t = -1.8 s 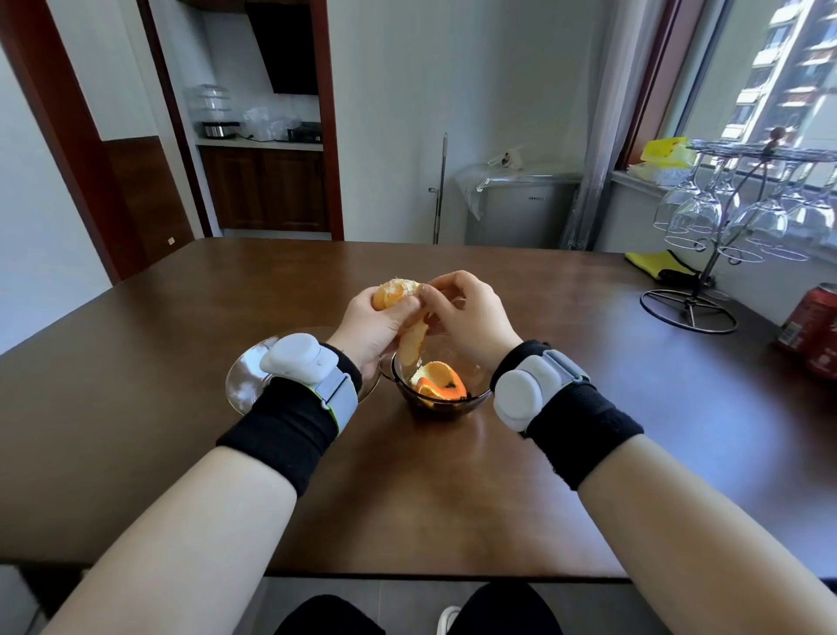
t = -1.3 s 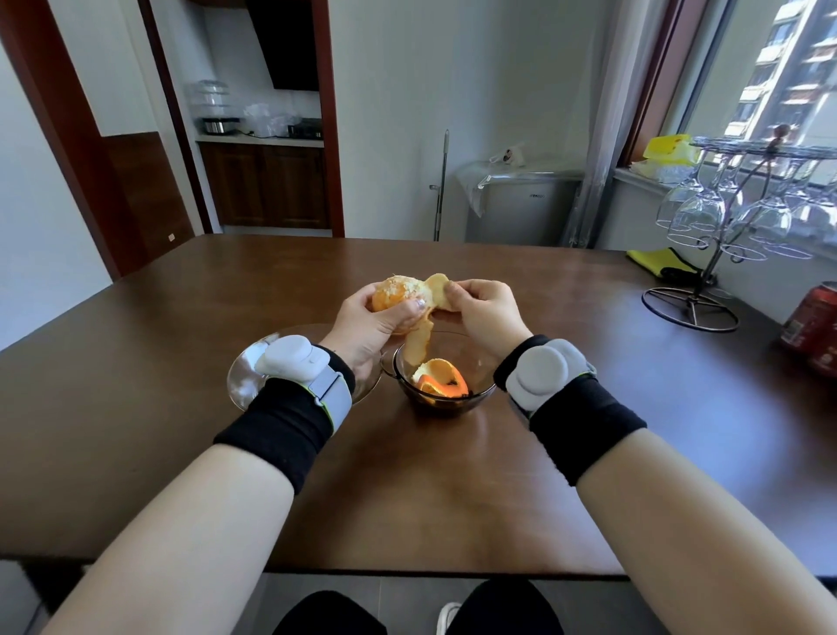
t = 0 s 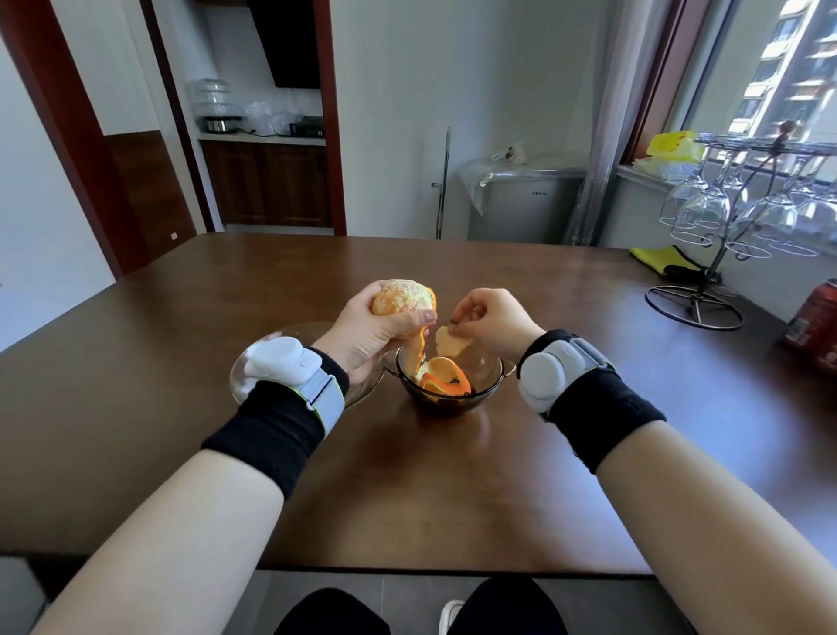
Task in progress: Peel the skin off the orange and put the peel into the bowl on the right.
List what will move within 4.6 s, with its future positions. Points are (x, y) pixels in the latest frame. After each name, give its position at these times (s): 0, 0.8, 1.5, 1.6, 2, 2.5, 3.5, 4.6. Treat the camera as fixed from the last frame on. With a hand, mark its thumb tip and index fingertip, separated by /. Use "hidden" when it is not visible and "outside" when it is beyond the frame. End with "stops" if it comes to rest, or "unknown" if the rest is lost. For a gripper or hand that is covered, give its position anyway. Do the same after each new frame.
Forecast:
orange: (403, 301) (406, 305) (392, 302) (393, 303) (401, 301) (406, 303) (405, 302) (418, 308)
large piece of orange peel: (415, 343) (419, 347) (411, 321) (413, 323) (424, 326) (435, 334) (430, 318) (437, 306)
left hand: (434, 317)/(416, 290) (447, 318)/(422, 300) (410, 277)/(397, 290) (411, 279)/(394, 288) (423, 284)/(400, 282) (424, 286)/(408, 277) (436, 316)/(413, 287) (434, 299)/(424, 305)
right hand: (450, 330)/(451, 323) (426, 297)/(425, 295) (448, 333)/(442, 333) (440, 328)/(446, 337) (441, 302)/(432, 309) (434, 308)/(420, 314) (429, 288)/(426, 297) (450, 283)/(439, 295)

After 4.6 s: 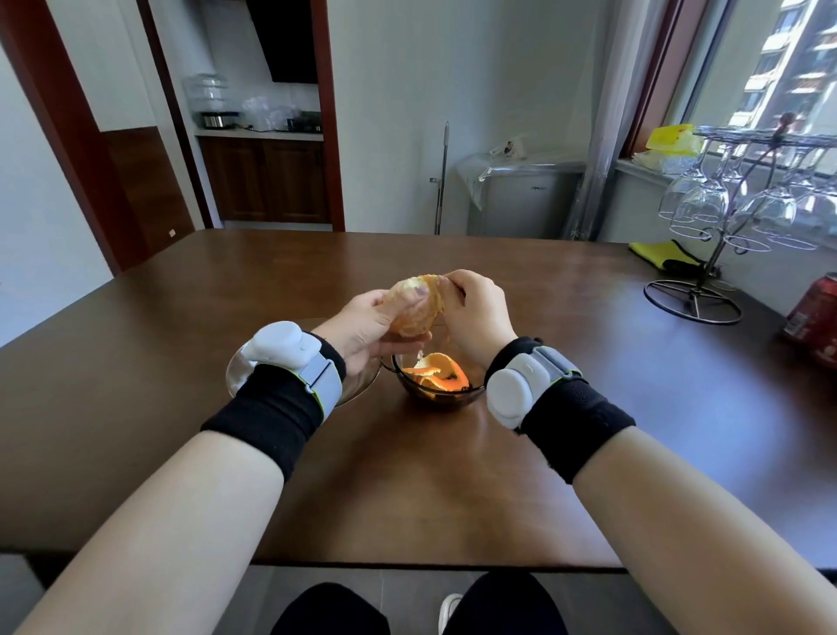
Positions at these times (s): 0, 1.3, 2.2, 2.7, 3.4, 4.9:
large piece of orange peel: (433, 301) (434, 319) (439, 323) (440, 315) (437, 309) (443, 307)
left hand: (430, 294)/(420, 300) (428, 327)/(431, 270) (450, 307)/(449, 289) (443, 300)/(449, 282) (433, 296)/(433, 280) (425, 302)/(430, 274)
right hand: (446, 278)/(435, 290) (448, 296)/(437, 313) (448, 310)/(439, 315) (451, 299)/(440, 307) (438, 297)/(436, 304) (454, 281)/(436, 286)

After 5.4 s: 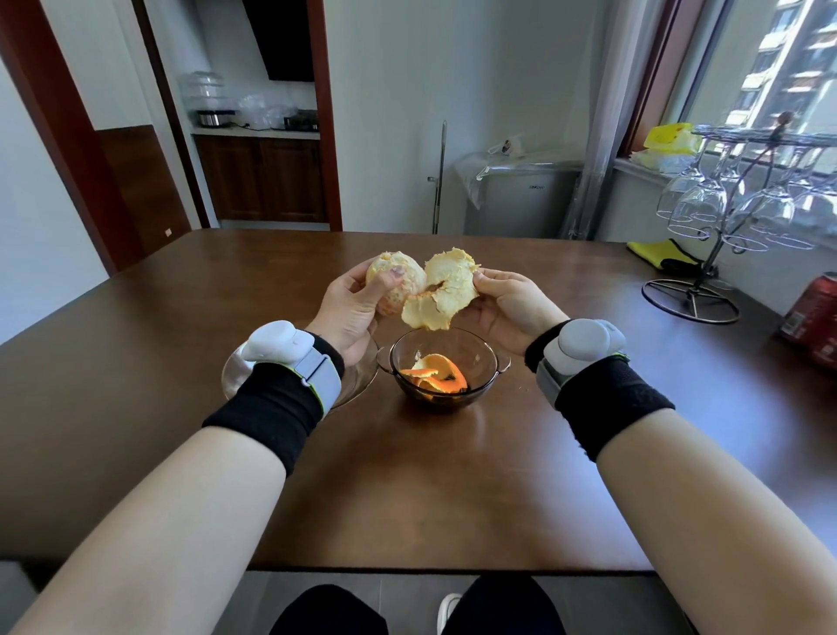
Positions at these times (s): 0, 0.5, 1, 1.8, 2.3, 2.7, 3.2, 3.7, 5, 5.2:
orange: (395, 280) (376, 275) (395, 290) (401, 293) (406, 305) stops
large piece of orange peel: (442, 289) (462, 333) (450, 366) stops
left hand: (400, 271)/(397, 260) (367, 248)/(377, 259) (376, 252)/(412, 281) (404, 268)/(425, 282) (434, 298)/(418, 289) (448, 330)/(419, 293) (442, 324)/(418, 292) stops
right hand: (469, 278)/(444, 278) (477, 310)/(464, 313) (421, 290)/(428, 278) (443, 271)/(437, 278) (458, 283)/(452, 286) (430, 289)/(426, 288) (419, 306)/(422, 296) (425, 301)/(427, 298) (426, 311)/(418, 299) (423, 310)/(422, 305)

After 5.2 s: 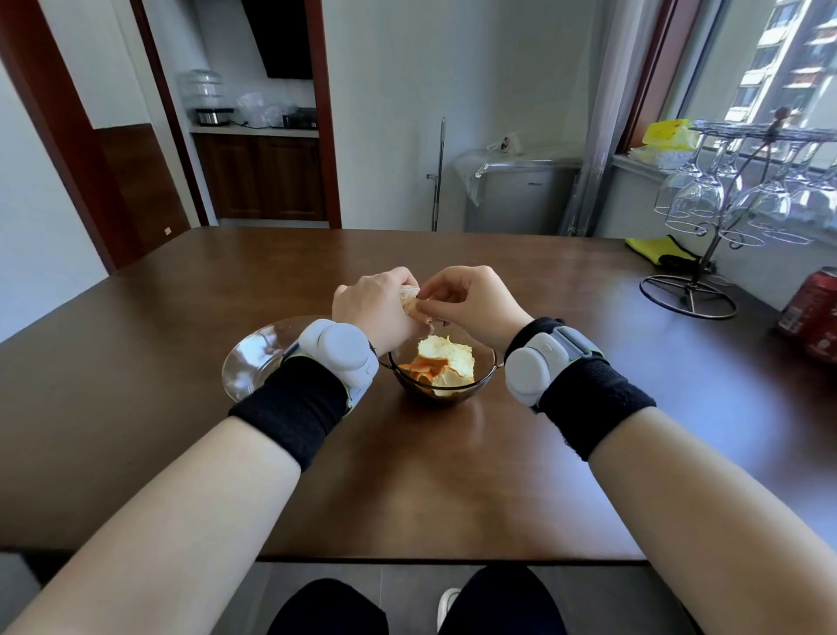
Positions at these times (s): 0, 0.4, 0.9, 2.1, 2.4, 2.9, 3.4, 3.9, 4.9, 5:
orange: (409, 302) (412, 305) (392, 286) (407, 286) (399, 284) (394, 281) (402, 289) (392, 289) (388, 306) (390, 306)
left hand: (435, 318)/(416, 292) (437, 321)/(419, 295) (424, 286)/(392, 265) (430, 292)/(409, 269) (406, 272)/(404, 263) (379, 257)/(403, 272) (418, 272)/(416, 273) (423, 308)/(405, 269) (418, 333)/(403, 294) (421, 332)/(404, 294)
right hand: (420, 305)/(420, 300) (423, 309)/(423, 309) (442, 331)/(443, 334) (444, 281)/(445, 289) (446, 306)/(443, 319) (427, 320)/(440, 324) (425, 289)/(415, 281) (460, 298)/(447, 295) (401, 296)/(406, 298) (405, 294)/(405, 302)

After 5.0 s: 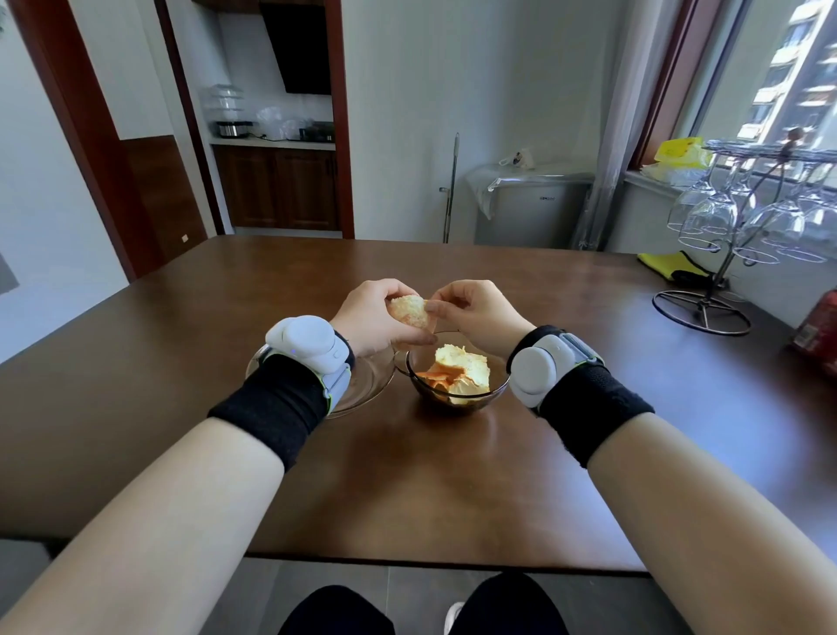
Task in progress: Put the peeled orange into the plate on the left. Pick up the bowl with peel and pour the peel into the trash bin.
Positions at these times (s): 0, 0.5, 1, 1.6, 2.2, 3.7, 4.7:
orange: (409, 316) (334, 351) (333, 366) hidden hidden hidden hidden
tinted glass bowl with handles: (458, 373) (458, 373) (458, 373) (459, 373) (510, 345) outside outside
large piece of orange peel: (464, 369) (464, 369) (464, 369) (464, 369) (518, 344) outside outside
curled orange peel scraps: (439, 377) (439, 377) (439, 377) (439, 377) (493, 348) outside outside
left hand: (439, 341)/(423, 304) (361, 374)/(341, 338) (357, 389)/(340, 349) (415, 348)/(385, 382) (471, 316)/(451, 341) outside outside
right hand: (425, 304)/(425, 311) (434, 342)/(439, 346) (442, 346)/(447, 352) (479, 343)/(496, 335) (554, 344)/(553, 352) outside outside

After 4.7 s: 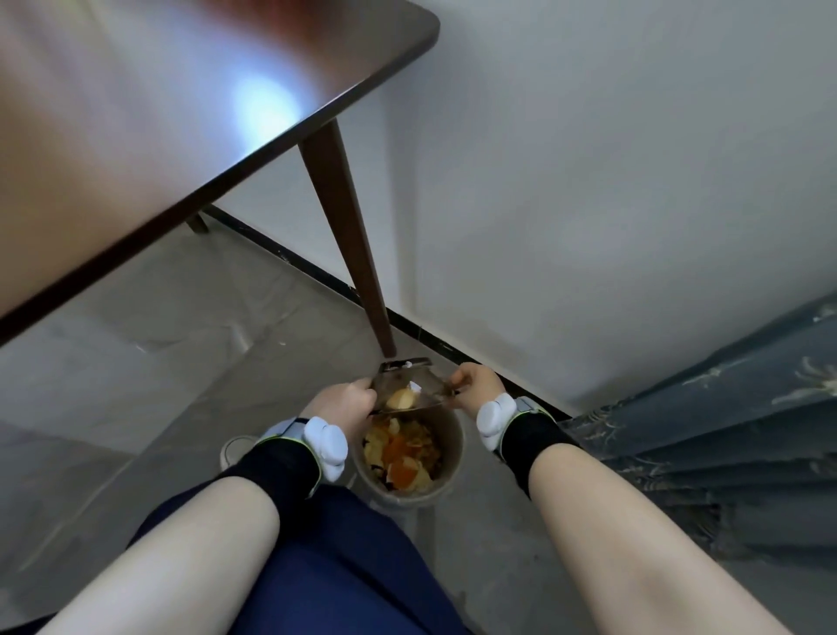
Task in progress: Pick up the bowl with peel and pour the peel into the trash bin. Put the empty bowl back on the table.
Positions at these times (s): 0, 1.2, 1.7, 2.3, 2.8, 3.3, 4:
tinted glass bowl with handles: (411, 388) (454, 174) hidden outside outside outside outside
left hand: (372, 401)/(366, 397) (345, 181)/(340, 214) unknown
right hand: (449, 406)/(450, 391) (516, 91)/(534, 131) outside outside outside unknown

